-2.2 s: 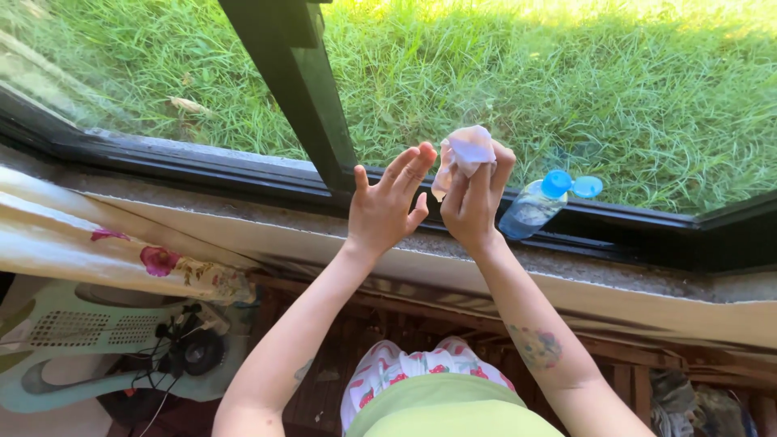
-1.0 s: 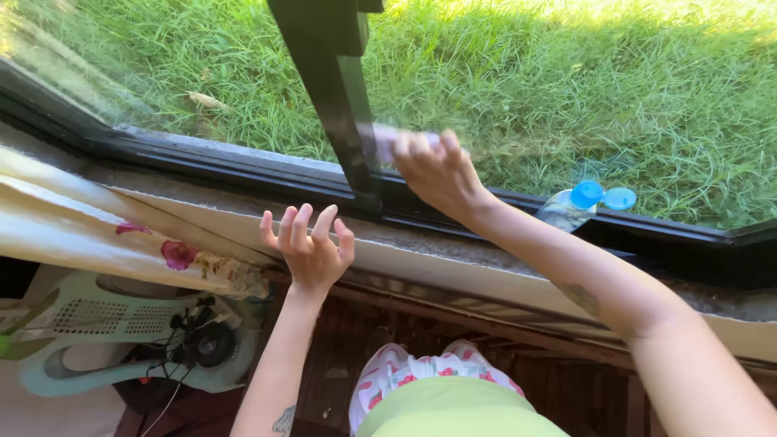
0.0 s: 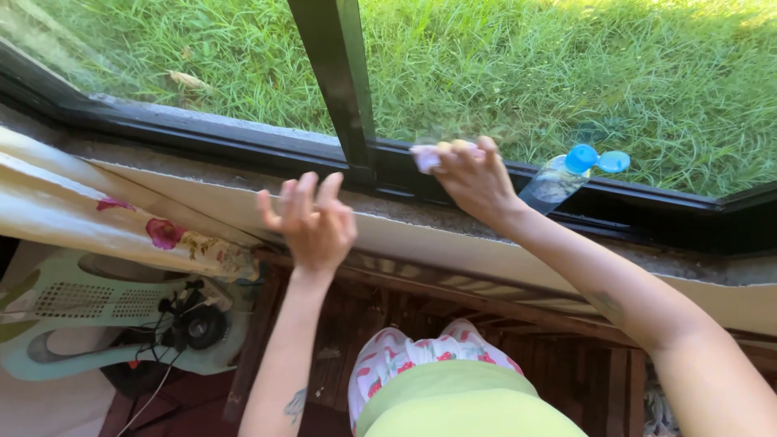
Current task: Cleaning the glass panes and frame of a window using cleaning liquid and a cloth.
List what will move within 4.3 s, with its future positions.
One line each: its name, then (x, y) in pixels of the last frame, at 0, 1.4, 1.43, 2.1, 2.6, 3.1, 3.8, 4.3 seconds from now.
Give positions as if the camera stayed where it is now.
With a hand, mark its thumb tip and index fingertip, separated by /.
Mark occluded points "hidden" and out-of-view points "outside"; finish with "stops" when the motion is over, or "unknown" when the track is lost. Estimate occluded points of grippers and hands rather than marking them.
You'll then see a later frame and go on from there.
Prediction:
pale lilac cloth: (431, 157) (456, 164) (466, 164) (386, 9) (393, 141) (382, 129) (389, 163) (424, 158)
left hand: (331, 195)/(335, 176) (337, 213)/(326, 194) (327, 215)/(316, 196) (428, 207)/(422, 185) (435, 193)/(425, 162) (395, 264)/(389, 234) (349, 239)/(344, 208) (386, 205)/(394, 190)
right hand: (446, 172)/(425, 153) (465, 183)/(458, 161) (474, 184)/(468, 162) (391, 75)/(380, 14) (392, 155)/(387, 146) (384, 157)/(380, 151) (394, 191)/(387, 159) (426, 179)/(420, 162)

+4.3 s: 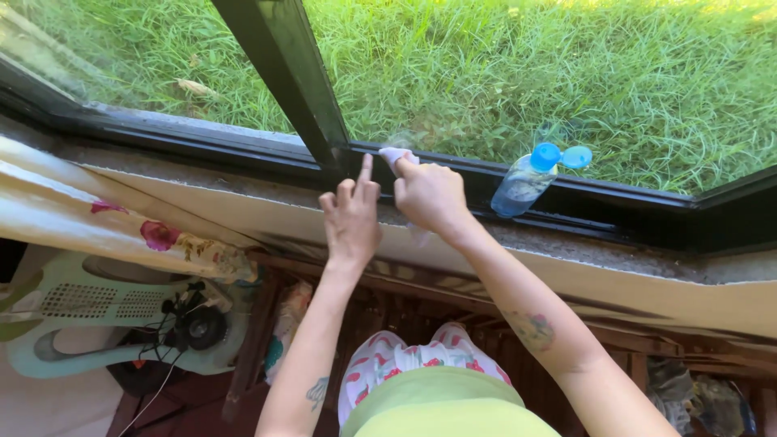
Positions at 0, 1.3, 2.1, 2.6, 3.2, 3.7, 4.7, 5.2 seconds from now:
pale lilac cloth: (399, 159) (349, 136) (354, 154) (356, 151) (326, 65) (349, 67) outside outside
left hand: (365, 205)/(372, 191) (392, 202)/(382, 162) (396, 208)/(387, 186) (395, 212)/(389, 186) (402, 220)/(392, 187) (406, 219)/(399, 190) (407, 161)/(404, 132) (402, 169)/(399, 146)
right hand: (401, 179)/(396, 163) (354, 97)/(331, 97) (342, 108)/(341, 124) (352, 131)/(348, 150) outside (372, 8)/outside outside unknown

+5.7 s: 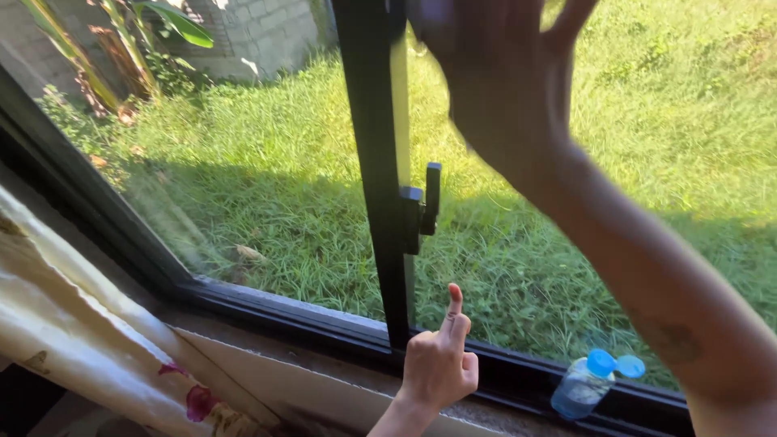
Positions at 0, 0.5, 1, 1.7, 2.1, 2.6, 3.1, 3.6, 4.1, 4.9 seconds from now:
pale lilac cloth: (441, 147) (450, 181) (453, 165) (433, 269) (458, 338) (477, 347) (421, 388) (423, 346) (421, 289) (482, 346)
left hand: (459, 352)/(458, 328) (463, 349)/(463, 326) (464, 353)/(464, 328) (468, 365)/(470, 344) (430, 427)/(431, 434) outside outside outside/(364, 417) (371, 385)/(368, 365) (413, 390)/(411, 361)

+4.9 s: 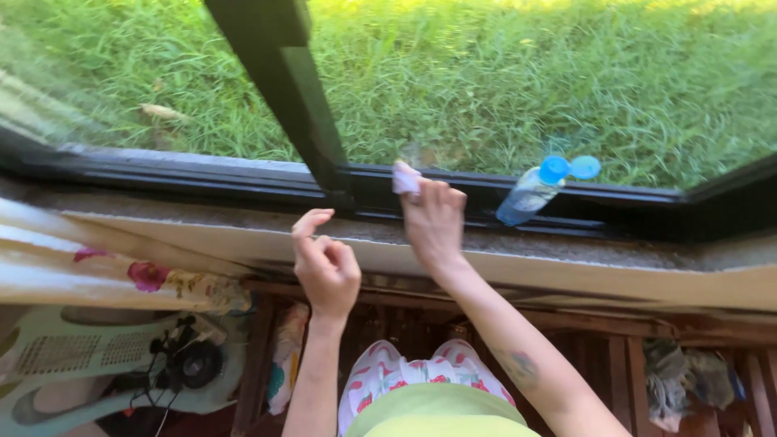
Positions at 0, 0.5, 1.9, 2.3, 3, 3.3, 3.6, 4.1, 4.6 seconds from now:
pale lilac cloth: (407, 180) (468, 201) (492, 148) (444, 177) (385, 130) (433, 184) (571, 252) (584, 112) (435, 168)
clear bottle with blue flip cap: (532, 194) (532, 194) (532, 194) (532, 194) (532, 194) (532, 194) (532, 194) (440, 209) (346, 225)
left hand: (331, 241)/(320, 213) (447, 258)/(426, 215) (420, 200)/(424, 184) (376, 217)/(378, 204) (352, 218)/(351, 206) (402, 211)/(406, 198) (534, 217)/(507, 174) (449, 209)/(405, 194) (367, 226)/(316, 218)
right hand: (421, 205)/(415, 189) (465, 205)/(480, 175) (485, 168)/(490, 149) (447, 188)/(443, 179) (389, 157)/(391, 149) (437, 209)/(434, 198) (558, 263)/(560, 253) (562, 137)/(566, 123) (436, 191)/(429, 175)

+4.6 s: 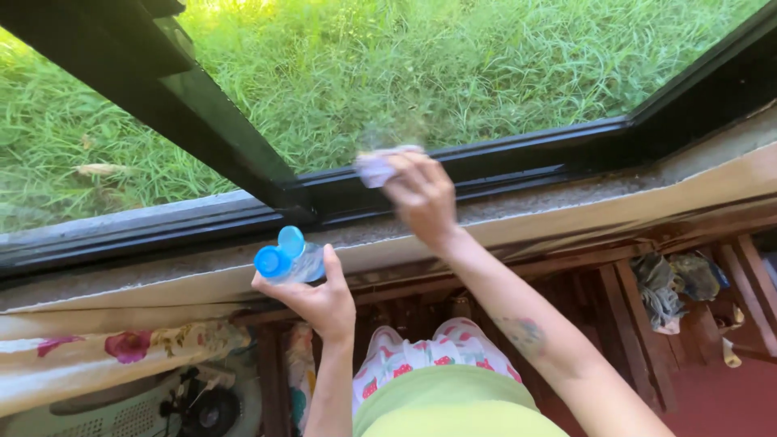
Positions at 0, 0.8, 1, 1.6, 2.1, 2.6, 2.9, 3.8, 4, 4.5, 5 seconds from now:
pale lilac cloth: (380, 168) (322, 141) (483, 111) (552, 100) (511, 66) (309, 186) (288, 193) (623, 102) (739, 10) (595, 113) (587, 114)
clear bottle with blue flip cap: (295, 263) (343, 234) (340, 237) (424, 209) (417, 216) (318, 271) (245, 290) (377, 218) (417, 209) (532, 175) (459, 196)
left hand: (329, 246)/(273, 255) (358, 225)/(289, 232) (353, 228)/(283, 236) (404, 206)/(346, 204) (397, 210)/(339, 215) (338, 250)/(275, 269) (287, 269)/(227, 288) (374, 220)/(319, 216) (398, 210)/(341, 204) (463, 186)/(411, 176) (419, 192)/(368, 198)
right hand: (388, 189)/(376, 176) (338, 170)/(334, 147) (470, 131)/(478, 115) (556, 101)/(571, 92) (517, 78)/(526, 67) (329, 211)/(322, 197) (303, 216)/(291, 198) (623, 116)/(609, 108) (743, 20)/(747, 10) (584, 133)/(580, 121) (572, 128)/(578, 111)

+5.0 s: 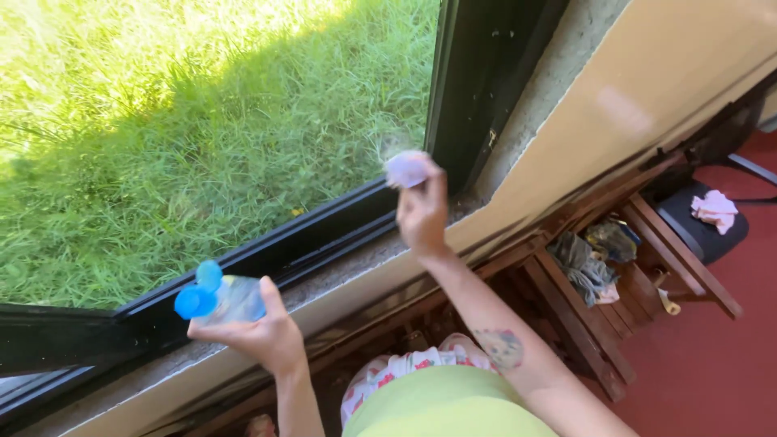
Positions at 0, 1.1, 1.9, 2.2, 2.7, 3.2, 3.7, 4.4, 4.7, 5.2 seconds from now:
pale lilac cloth: (407, 169) (295, 234) (86, 280) (123, 317) (260, 272) (421, 271) (433, 285) (274, 337) hidden hidden
clear bottle with blue flip cap: (228, 301) (250, 312) (150, 409) outside (190, 360) (271, 269) (270, 263) (220, 327) (202, 327) (335, 262)
left hand: (267, 275)/(209, 296) (282, 292)/(226, 311) (185, 380)/(126, 414) (148, 408)/outside (219, 343)/(158, 356) (304, 275)/(255, 256) (303, 273)/(252, 256) (197, 327)/(228, 304) (188, 323)/(235, 291) outside/(177, 425)
right hand: (400, 183)/(397, 169) (307, 239)/(301, 234) (113, 286)/(86, 293) (138, 325)/(110, 325) (266, 285)/(254, 273) (422, 275)/(426, 258) (443, 276)/(443, 270) (259, 378)/(234, 309) (183, 354)/(172, 312) (317, 265)/(331, 244)

